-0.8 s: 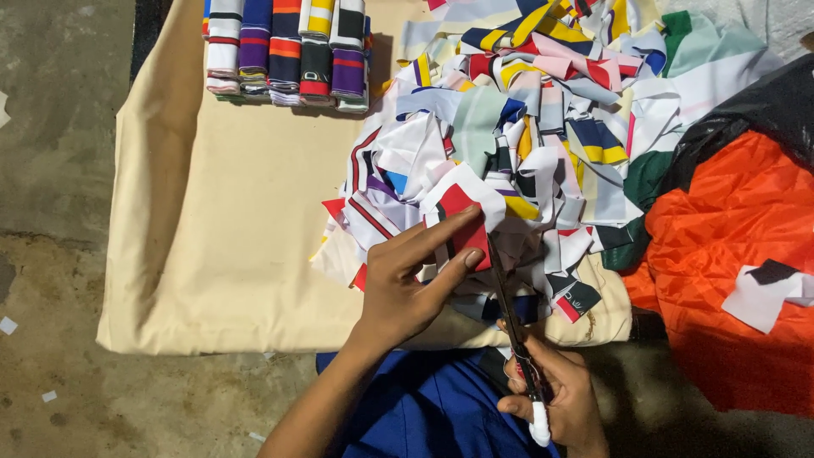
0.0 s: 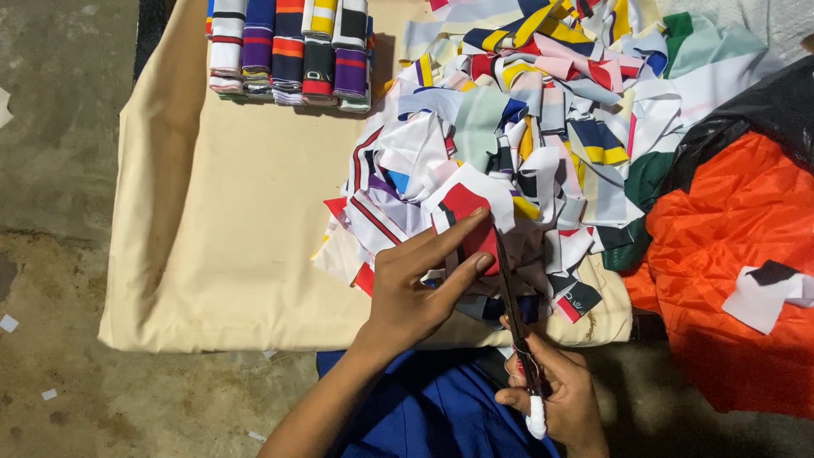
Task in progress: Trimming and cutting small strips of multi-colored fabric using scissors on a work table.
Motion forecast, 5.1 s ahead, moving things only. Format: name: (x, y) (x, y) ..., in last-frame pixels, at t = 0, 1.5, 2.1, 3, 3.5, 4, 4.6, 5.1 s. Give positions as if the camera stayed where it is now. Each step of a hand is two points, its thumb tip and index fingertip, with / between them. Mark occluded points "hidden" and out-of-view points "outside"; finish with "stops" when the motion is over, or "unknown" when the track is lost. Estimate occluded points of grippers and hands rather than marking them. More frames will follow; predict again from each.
red, black and white fabric piece: (469, 215) (471, 216) (474, 216) (478, 220) (478, 220) (449, 220) (452, 223) (466, 220)
left hand: (487, 256)/(481, 216) (490, 260)/(482, 218) (493, 264)/(487, 217) (498, 272)/(490, 219) (495, 274)/(483, 217) (457, 240)/(461, 204) (460, 234)/(467, 196) (461, 234)/(472, 211)

